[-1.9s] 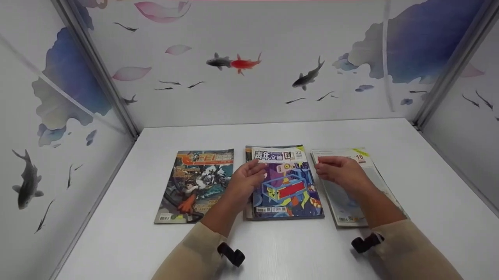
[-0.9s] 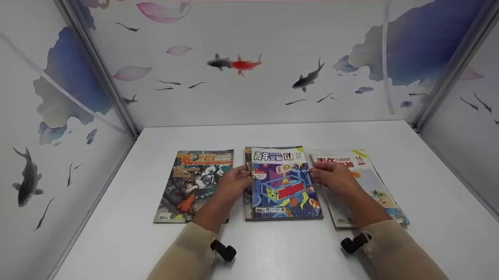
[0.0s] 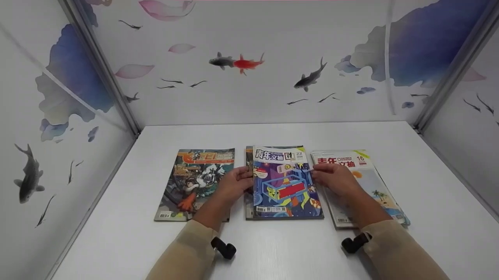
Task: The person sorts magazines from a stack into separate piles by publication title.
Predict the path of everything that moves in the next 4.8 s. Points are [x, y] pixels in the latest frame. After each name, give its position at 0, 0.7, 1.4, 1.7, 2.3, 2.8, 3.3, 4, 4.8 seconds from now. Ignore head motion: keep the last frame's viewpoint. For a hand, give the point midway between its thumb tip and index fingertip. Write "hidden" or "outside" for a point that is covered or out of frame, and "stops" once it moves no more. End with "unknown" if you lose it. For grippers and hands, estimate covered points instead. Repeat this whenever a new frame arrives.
purple illustrated magazine: [285, 182] [285, 180] [284, 177] [284, 177] [288, 176] [305, 173] [330, 179] [360, 186] [360, 188]
left hand: [256, 173] [260, 179] [258, 178] [258, 178] [261, 174] [277, 171] [301, 175] [332, 183] [330, 186]
right hand: [315, 170] [315, 170] [315, 169] [315, 167] [318, 165] [333, 161] [356, 165] [387, 171] [392, 175]

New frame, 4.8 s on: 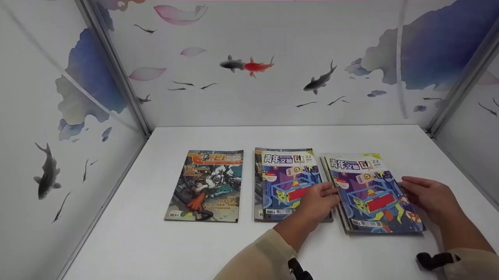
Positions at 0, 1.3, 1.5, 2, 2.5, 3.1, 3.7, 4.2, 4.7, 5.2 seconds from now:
left hand: [339, 189] [285, 170] [274, 169] [260, 167] [261, 173] [262, 175] [265, 175] [271, 181] stops
right hand: [403, 180] [355, 169] [345, 165] [330, 160] [327, 168] stops

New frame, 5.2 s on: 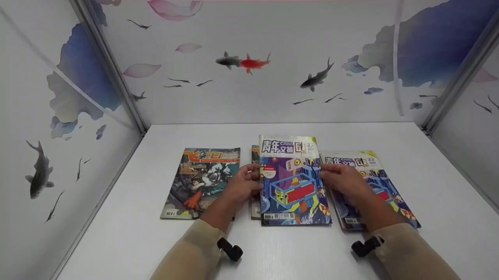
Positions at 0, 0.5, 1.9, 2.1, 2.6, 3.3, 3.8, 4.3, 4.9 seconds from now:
purple illustrated magazine: [293, 180] [295, 181] [347, 186] [358, 188] [368, 191] stops
left hand: [265, 176] [267, 175] [316, 179] [328, 182] [337, 187] [337, 189] [326, 185] [299, 175] [253, 168]
right hand: [323, 168] [324, 168] [370, 169] [381, 171] [393, 174] [406, 175] [387, 169] [352, 165] [322, 162]

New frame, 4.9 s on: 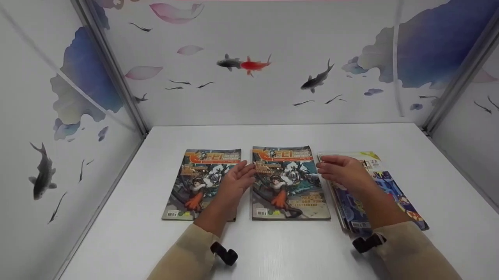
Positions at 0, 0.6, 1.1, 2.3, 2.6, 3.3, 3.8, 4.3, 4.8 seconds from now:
orange-titled comic magazine: [287, 181] [287, 181] [288, 181] [287, 182] [286, 180] [284, 174] [280, 173] [266, 174] [227, 177]
left hand: [254, 169] [251, 176] [254, 177] [258, 179] [259, 182] [255, 179] [251, 173] [238, 171] [201, 172]
right hand: [323, 162] [323, 167] [321, 169] [319, 168] [320, 168] [320, 169] [316, 169] [301, 168] [265, 171]

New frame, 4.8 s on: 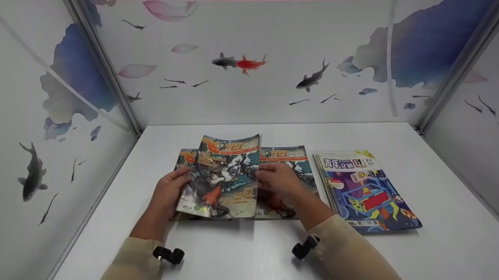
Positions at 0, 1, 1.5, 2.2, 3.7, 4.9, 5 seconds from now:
orange-titled comic magazine: [223, 177] [199, 183] stops
left hand: [197, 172] [172, 177] [168, 179] [194, 173] [249, 169] [254, 179] [254, 180]
right hand: [261, 170] [235, 176] [239, 175] [264, 170] [317, 166] stops

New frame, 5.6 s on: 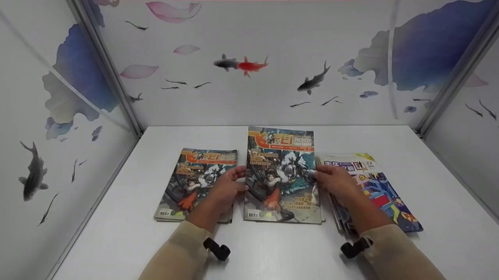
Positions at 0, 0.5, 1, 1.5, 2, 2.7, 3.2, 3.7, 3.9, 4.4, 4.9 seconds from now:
orange-titled comic magazine: [281, 174] [281, 177] [266, 178] [235, 179] [204, 183] stops
left hand: [251, 178] [250, 177] [238, 171] [208, 172] [179, 175] [170, 175] [170, 175] [169, 171] [175, 169] [213, 167] [247, 163]
right hand: [317, 169] [316, 169] [302, 170] [273, 171] [242, 176] [236, 179] [238, 179] [241, 177] [247, 176] [287, 166] [318, 161]

